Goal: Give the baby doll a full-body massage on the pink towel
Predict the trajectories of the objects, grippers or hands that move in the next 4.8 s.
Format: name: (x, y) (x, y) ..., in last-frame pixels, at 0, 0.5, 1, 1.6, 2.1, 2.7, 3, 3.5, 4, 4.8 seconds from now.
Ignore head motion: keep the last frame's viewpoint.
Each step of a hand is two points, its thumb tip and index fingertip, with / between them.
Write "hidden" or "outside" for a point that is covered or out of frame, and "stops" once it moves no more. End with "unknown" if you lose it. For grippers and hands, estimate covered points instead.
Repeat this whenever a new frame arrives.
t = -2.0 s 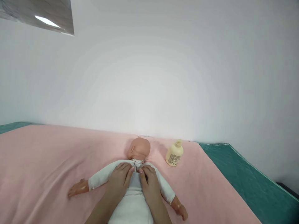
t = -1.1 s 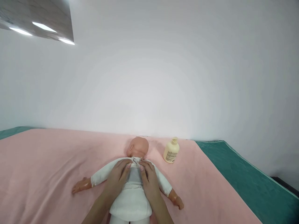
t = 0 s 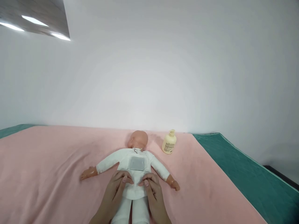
left hand: (126, 177)/(132, 184) (125, 175)/(132, 180) (125, 175)/(131, 173) (126, 157)/(132, 159) (133, 154)/(135, 160) (133, 156)/(135, 158) (131, 156)/(135, 155) (131, 155)/(133, 153) (123, 173)/(127, 177) (128, 175)/(131, 184)
right hand: (145, 180)/(138, 186) (147, 179)/(140, 180) (147, 178)/(141, 176) (149, 157)/(143, 163) (140, 155)/(137, 160) (138, 158)/(135, 158) (139, 158)/(137, 153) (139, 158)/(136, 153) (149, 173)/(141, 172) (145, 180)/(137, 183)

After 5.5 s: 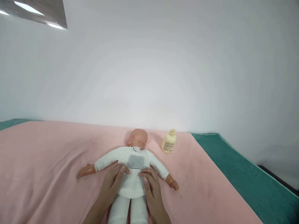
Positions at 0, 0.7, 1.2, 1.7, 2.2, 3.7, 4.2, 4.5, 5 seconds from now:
left hand: (124, 168)/(128, 175) (126, 166)/(130, 173) (126, 156)/(130, 164) (131, 150)/(133, 158) (131, 153)/(134, 156) (135, 185)/(128, 193) (131, 174)/(129, 182) (133, 175)/(129, 182) (130, 170)/(130, 177)
right hand: (145, 177)/(138, 175) (144, 174)/(139, 172) (147, 157)/(141, 163) (140, 152)/(138, 159) (140, 154)/(136, 156) (139, 182)/(135, 194) (142, 173)/(137, 182) (141, 174)/(136, 182) (145, 170)/(139, 176)

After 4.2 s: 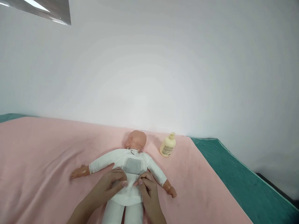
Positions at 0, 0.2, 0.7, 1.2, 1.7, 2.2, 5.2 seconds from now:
left hand: (127, 179)/(124, 187) (129, 179)/(124, 187) (126, 174)/(126, 181) (125, 169)/(126, 176) (130, 152)/(129, 160) (128, 155)/(131, 156) unknown
right hand: (139, 178)/(133, 187) (137, 178)/(132, 187) (142, 174)/(135, 181) (143, 172)/(137, 177) (141, 153)/(137, 161) (140, 157)/(135, 159) (141, 175)/(134, 181)

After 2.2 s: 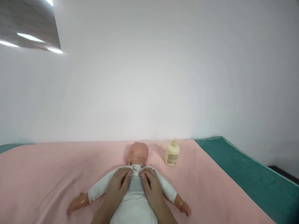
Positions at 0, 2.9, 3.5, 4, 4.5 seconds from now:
right hand: (143, 173)/(139, 176) (147, 195)/(141, 204) (147, 194)/(140, 198) (144, 167)/(139, 174) (143, 172)/(138, 176)

